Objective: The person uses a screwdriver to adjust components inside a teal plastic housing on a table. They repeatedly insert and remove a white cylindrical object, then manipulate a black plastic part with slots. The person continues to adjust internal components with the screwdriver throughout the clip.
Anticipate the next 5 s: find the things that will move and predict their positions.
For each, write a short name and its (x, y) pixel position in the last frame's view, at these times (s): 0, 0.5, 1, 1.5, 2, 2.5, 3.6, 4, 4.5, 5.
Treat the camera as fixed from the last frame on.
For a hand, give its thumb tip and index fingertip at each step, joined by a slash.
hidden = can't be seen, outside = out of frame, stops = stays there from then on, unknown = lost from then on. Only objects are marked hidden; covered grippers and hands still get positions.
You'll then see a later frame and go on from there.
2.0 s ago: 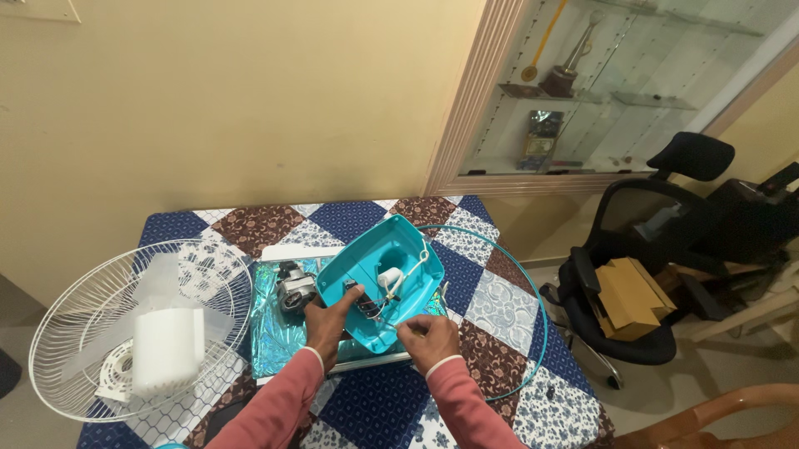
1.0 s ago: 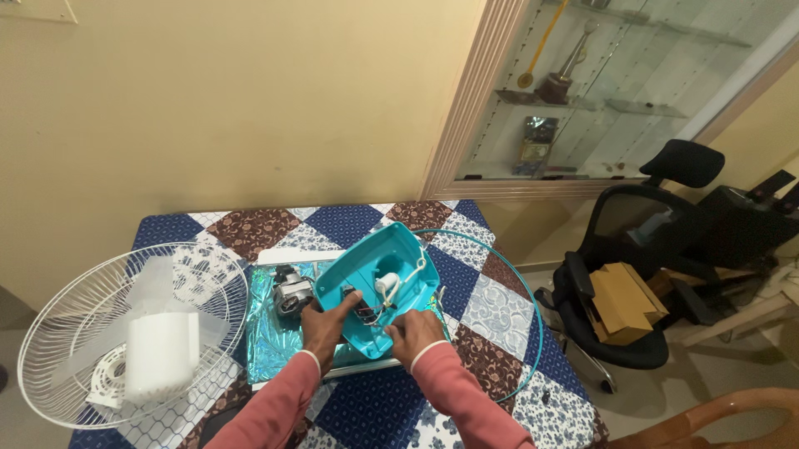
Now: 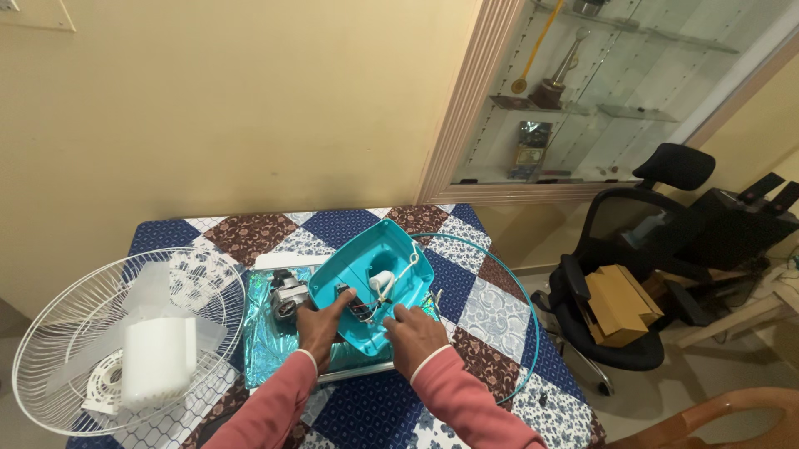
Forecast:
right hand: (390, 336)/(387, 328) (385, 325)/(393, 320) (386, 328)/(392, 331) (384, 332)/(382, 326) (386, 329)/(396, 334) (388, 326)/(388, 326) (385, 327)/(390, 321) (389, 318)/(385, 313) stops

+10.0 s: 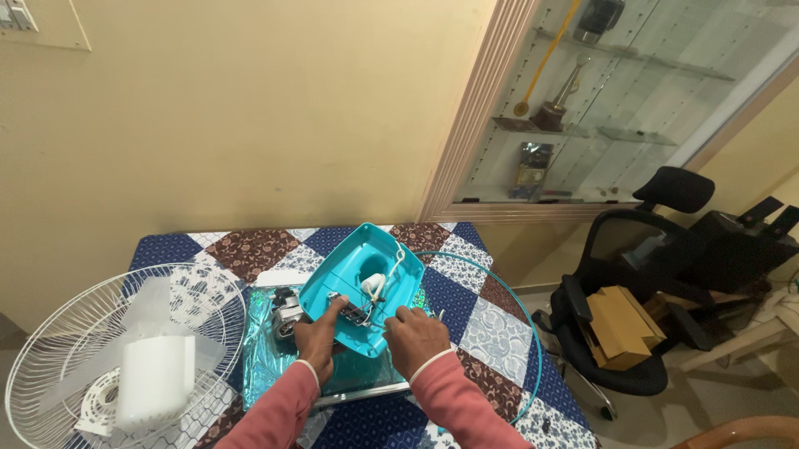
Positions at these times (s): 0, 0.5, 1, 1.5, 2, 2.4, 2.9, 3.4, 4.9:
yellow-handled screwdriver: (380, 328) (372, 325) (376, 327) (374, 326) (365, 328) (365, 328) (370, 329) (367, 334) (409, 321)
right hand: (385, 337)/(390, 331) (374, 327)/(381, 325) (371, 329)/(370, 322) (368, 328)/(371, 322) (369, 331)/(370, 325) (371, 331)/(367, 325) (370, 334)/(375, 328) (370, 338)/(369, 328) (389, 333)/(391, 328)

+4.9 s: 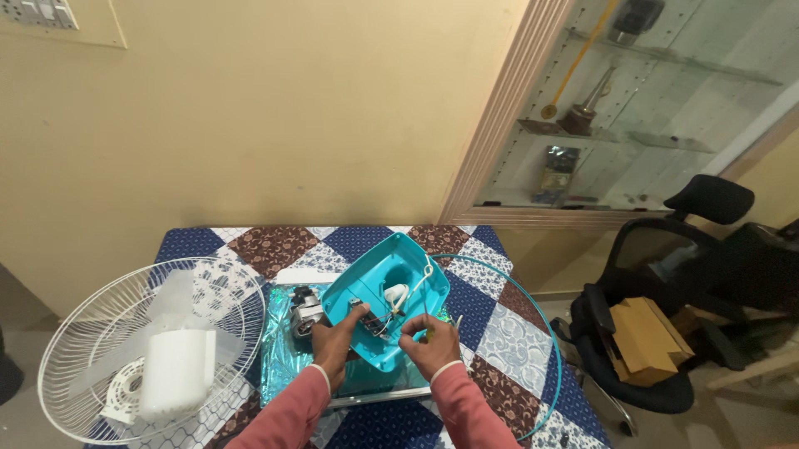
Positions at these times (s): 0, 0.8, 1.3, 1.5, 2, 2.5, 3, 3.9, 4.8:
teal plastic fan base housing: (386, 299) (388, 342) (391, 346) (389, 344) (401, 342) stops
yellow-handled screwdriver: (426, 327) (433, 356) (432, 365) (430, 367) (409, 371) (353, 393) (255, 440) outside outside
left hand: (366, 309)/(358, 310) (372, 358)/(363, 343) (368, 366)/(350, 344) (363, 372)/(340, 346) (366, 389)/(360, 376) (302, 432)/(307, 422) outside outside outside
right hand: (404, 338)/(407, 333) (409, 367)/(408, 360) (406, 376)/(405, 369) (404, 377)/(404, 370) (380, 387)/(376, 379) (319, 415)/(320, 413) outside outside outside

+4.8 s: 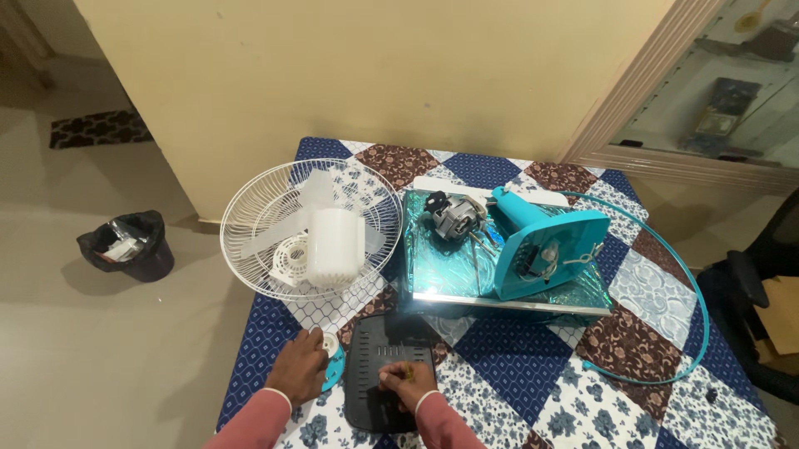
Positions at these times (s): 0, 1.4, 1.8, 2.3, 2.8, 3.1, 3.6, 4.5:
white round fan blade cap: (328, 343) (329, 340) (329, 337) (328, 338) (328, 324) stops
left hand: (320, 374)/(318, 372) (308, 365)/(313, 361) (312, 358)/(318, 354) (314, 358)/(320, 356) (310, 356)/(313, 352) (312, 359)/(316, 356) (314, 360)/(320, 349) (324, 363)/(327, 366)

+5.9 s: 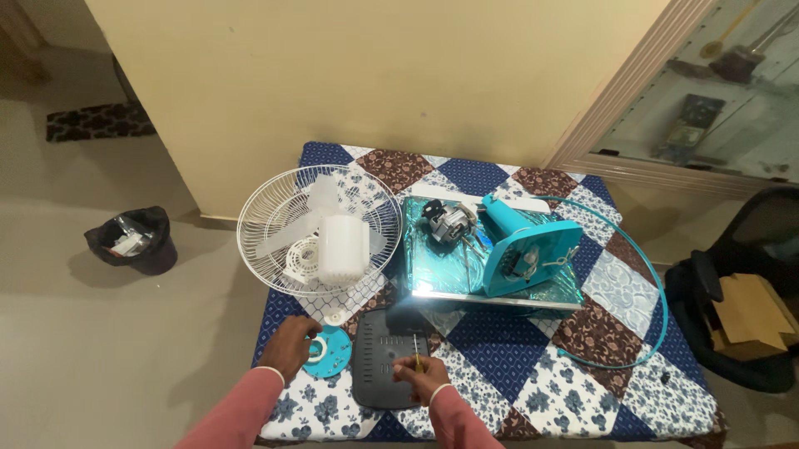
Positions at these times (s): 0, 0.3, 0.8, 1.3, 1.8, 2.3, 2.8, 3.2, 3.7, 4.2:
yellow-handled screwdriver: (417, 362) (420, 372) (424, 388) (454, 383) (480, 378) (519, 322) (508, 315) (505, 307) (512, 299) (545, 303)
left hand: (308, 340)/(317, 330) (309, 343)/(319, 334) (307, 355)/(318, 347) (332, 360)/(339, 351) (430, 381)/(427, 375) (513, 348)/(509, 331) (518, 325)/(513, 306) (510, 311)/(509, 286) (521, 305)/(516, 279) (565, 313)/(557, 289)
right hand: (397, 367)/(397, 366) (400, 379)/(399, 376) (407, 396)/(409, 387) (441, 394)/(437, 380) (474, 389)/(470, 363) (517, 335)/(514, 319) (508, 323)/(503, 313) (503, 314)/(499, 303) (511, 309)/(508, 299) (543, 312)/(537, 300)

